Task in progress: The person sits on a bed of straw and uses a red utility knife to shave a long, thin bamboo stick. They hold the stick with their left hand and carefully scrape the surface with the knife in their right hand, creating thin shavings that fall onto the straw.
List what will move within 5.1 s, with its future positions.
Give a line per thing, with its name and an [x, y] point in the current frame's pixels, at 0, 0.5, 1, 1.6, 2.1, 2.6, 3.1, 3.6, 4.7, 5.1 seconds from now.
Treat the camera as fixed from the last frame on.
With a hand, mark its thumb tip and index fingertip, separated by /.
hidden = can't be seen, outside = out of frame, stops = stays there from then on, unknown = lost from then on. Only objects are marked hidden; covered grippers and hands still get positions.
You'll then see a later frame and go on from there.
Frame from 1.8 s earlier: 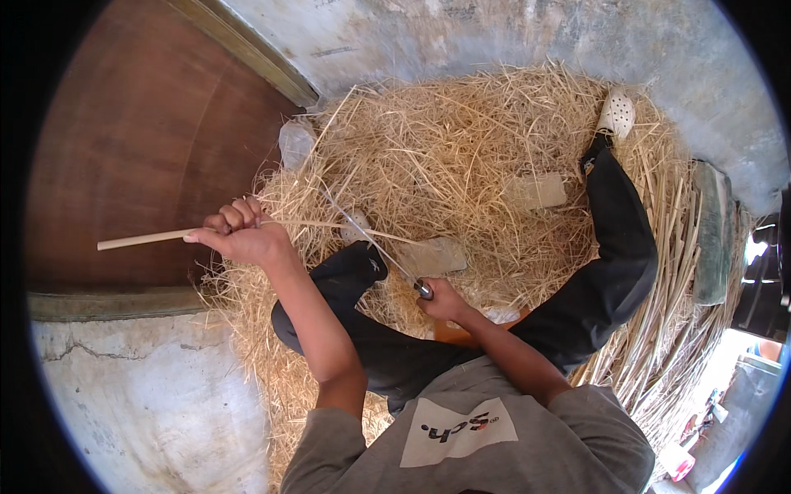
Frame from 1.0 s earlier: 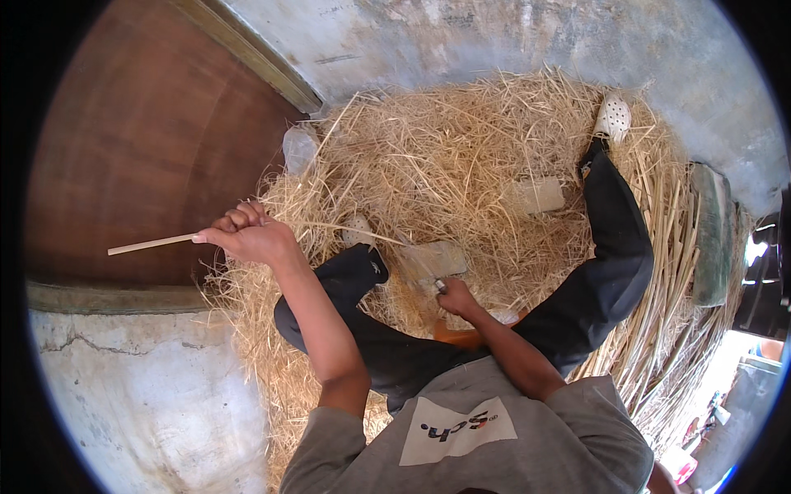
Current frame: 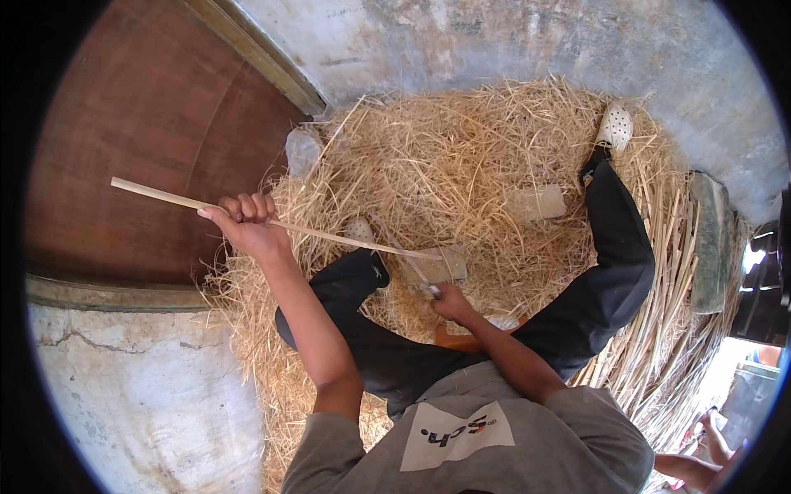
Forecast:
long thin bamboo stick: [282, 225] [281, 229] [289, 226] [289, 228] [295, 230] [295, 227] [302, 222] stops
long steel machete: [405, 261] [380, 243] [397, 251] [361, 255] [343, 238] [355, 236] [392, 247] [407, 255] [381, 239] [405, 247]
left hand: [198, 214]/[236, 220] [199, 230]/[242, 232] [206, 224]/[251, 229] [204, 221]/[245, 228] [208, 224]/[254, 234] [208, 221]/[253, 230] [217, 213]/[262, 224] [211, 216]/[257, 226] [216, 210]/[264, 220] [211, 211]/[256, 221]
right hand: [435, 302]/[435, 297] [412, 304]/[415, 301] [417, 301]/[418, 295] [400, 306]/[400, 299] [401, 308]/[401, 302] [409, 303]/[408, 296] [434, 301]/[431, 293] [443, 301]/[441, 292] [412, 296]/[414, 295] [432, 299]/[429, 291]

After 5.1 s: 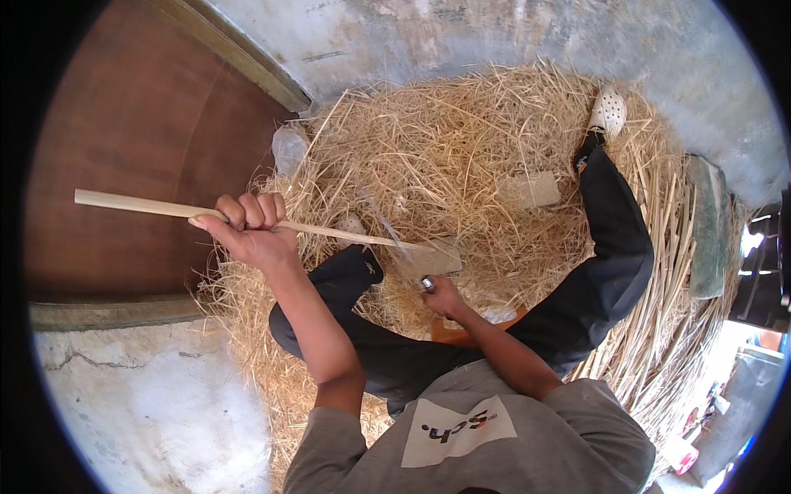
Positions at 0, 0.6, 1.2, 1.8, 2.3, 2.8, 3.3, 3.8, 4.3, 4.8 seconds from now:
long thin bamboo stick: [281, 224] [270, 239] [282, 228] [286, 216] [280, 217] [269, 222] [201, 245] [277, 202] [386, 196] [384, 178]
long steel machete: [397, 242] [364, 243] [366, 241] [438, 270] [446, 270] [449, 272] [469, 270] [681, 316] [599, 443] [589, 454]
left hand: [192, 224]/[238, 229] [183, 246]/[228, 245] [194, 231]/[242, 233] [194, 219]/[243, 222] [189, 216]/[237, 219] [209, 210]/[251, 215] [204, 233]/[236, 229] [276, 212]/[288, 193] [392, 258]/[393, 226] [389, 249]/[387, 219]
right hand: [427, 293]/[424, 286] [402, 302]/[405, 298] [409, 294]/[410, 290] [445, 299]/[446, 295] [457, 300]/[457, 295] [467, 301]/[469, 297] [476, 280]/[481, 276] [629, 339]/[634, 330] [567, 433]/[564, 441] [557, 451]/[555, 457]

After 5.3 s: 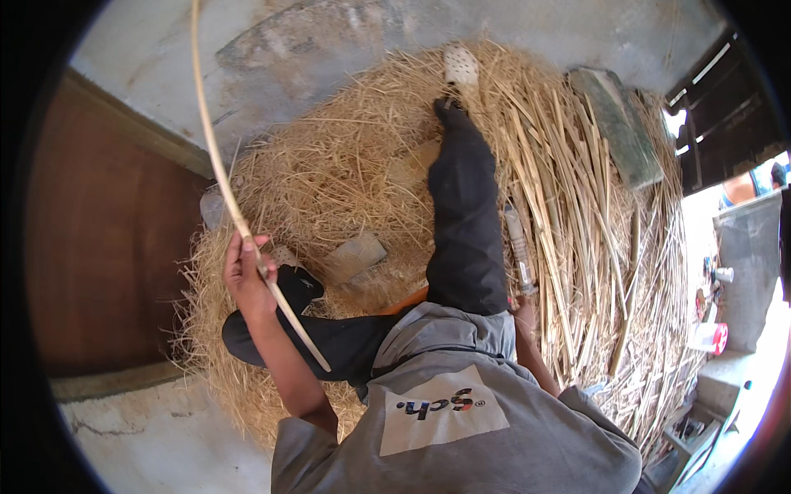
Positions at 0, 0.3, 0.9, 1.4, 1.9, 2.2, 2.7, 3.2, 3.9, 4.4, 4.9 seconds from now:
long thin bamboo stick: [229, 198] [233, 173] [288, 194] [251, 153] [165, 222] [269, 242] [276, 183] [386, 232] [330, 242] [339, 235] [337, 239]
red utility knife: hidden [491, 293] [493, 283] [440, 207] [400, 204] [426, 163] [432, 72] [420, 66] [351, 262] [359, 231] [356, 228]
left hand: [248, 239]/[244, 222] [251, 236]/[247, 220] [295, 253]/[290, 232] [284, 197]/[270, 173] [274, 210]/[258, 197] [261, 273]/[213, 284] [237, 363]/[213, 360] [369, 335]/[380, 328] [342, 292]/[349, 281] [350, 300]/[348, 281] [348, 308]/[346, 289]
right hand: [509, 308]/[517, 298] [483, 301]/[493, 293] [484, 295]/[497, 286] [423, 222]/[427, 210] [383, 212]/[392, 187] [419, 168]/[419, 155] [443, 77]/[441, 67] [429, 69]/[414, 56] [347, 284]/[369, 249] [349, 253]/[377, 225] [348, 238]/[377, 213]

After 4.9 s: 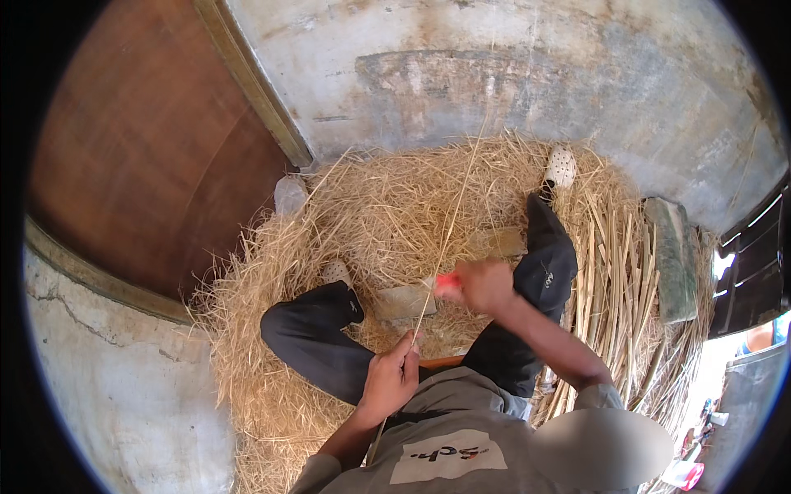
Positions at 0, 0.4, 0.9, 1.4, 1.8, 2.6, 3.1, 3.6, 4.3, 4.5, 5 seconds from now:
long thin bamboo stick: [431, 287] [428, 295] [420, 339] [421, 271] [422, 278] [470, 295] [429, 268] [425, 268] [444, 291] [475, 309] [415, 272]
red utility knife: [447, 284] [459, 243] [452, 256] [443, 271] [441, 267] [441, 279] [442, 287] [433, 305] [492, 155] [479, 189] [425, 309]
left hand: [415, 349]/[419, 332] [410, 366]/[415, 352] [391, 404]/[399, 391] [410, 334]/[422, 327] [414, 346]/[421, 331] [411, 404]/[423, 398] [404, 336]/[423, 343] [399, 337]/[414, 348] [413, 384]/[423, 400] [408, 405]/[417, 419] [397, 331]/[414, 341]
right hand: [438, 290]/[469, 278] [459, 238]/[486, 230] [563, 143]/[573, 168] [424, 294]/[457, 280] [426, 281]/[459, 271] [533, 148]/[546, 169] [423, 312]/[455, 298] [424, 295]/[456, 281] [487, 141]/[502, 159] [550, 127]/[559, 150] [412, 317]/[444, 302]

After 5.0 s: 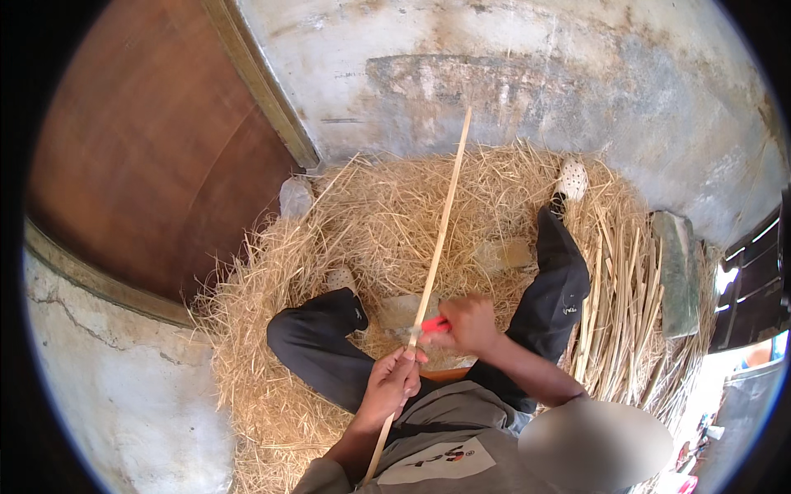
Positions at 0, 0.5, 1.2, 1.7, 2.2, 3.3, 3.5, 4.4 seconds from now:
long thin bamboo stick: [428, 290] [423, 298] [457, 303] [467, 304] [471, 312] [491, 289] [499, 299] [413, 281]
red utility knife: [435, 326] [442, 288] [510, 175] hidden hidden [546, 145] [563, 138] hidden
left hand: [407, 349]/[423, 360] [407, 355]/[422, 368] [424, 393]/[435, 406] [424, 395]/[435, 408] [421, 394]/[430, 407] [425, 414]/[436, 422] [432, 417]/[442, 425] [395, 381]/[412, 390]
right hand: [422, 335]/[455, 319] [428, 300]/[460, 288] [498, 163]/[517, 178] [523, 154]/[538, 170] [534, 183]/[551, 195] [531, 139]/[546, 149] [549, 125]/[556, 137] [555, 173]/[563, 186]

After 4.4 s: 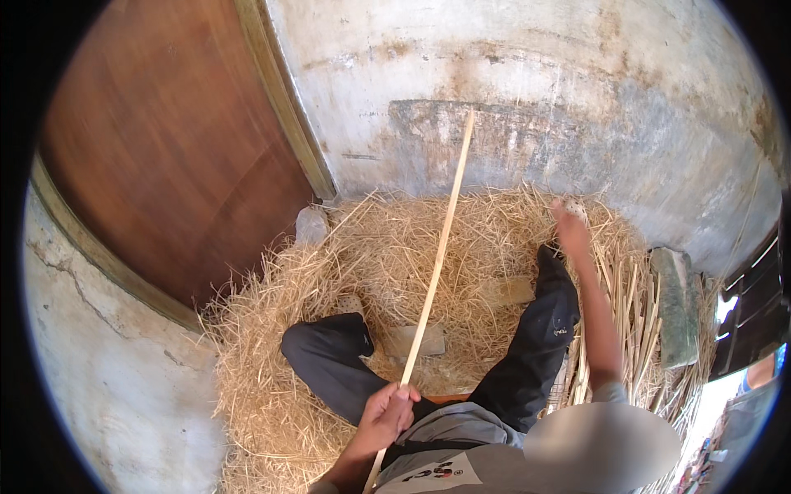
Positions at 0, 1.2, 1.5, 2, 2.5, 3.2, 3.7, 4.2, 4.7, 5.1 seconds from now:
long thin bamboo stick: [429, 299] [437, 294] [437, 297] [447, 302] [458, 308] [435, 300] [440, 304] stops
red utility knife: hidden [441, 333] [445, 324] [476, 265] [498, 259] [454, 322] [457, 291] [454, 303] [445, 319] [457, 304]
left hand: [406, 388]/[421, 398] [408, 371]/[421, 387] [409, 374]/[421, 390] [417, 383]/[429, 400] [427, 390]/[438, 402] [426, 352]/[432, 337] [427, 370]/[429, 352] [422, 379]/[423, 360] [421, 385]/[423, 364] [420, 391]/[423, 370]
right hand: [559, 211]/[567, 224] [428, 344]/[463, 319] [430, 332]/[464, 311] [456, 276]/[492, 264] [486, 254]/[505, 262] [442, 329]/[463, 315] [433, 323]/[463, 312] [431, 329]/[460, 316] [434, 322]/[465, 308] [442, 318]/[473, 299]

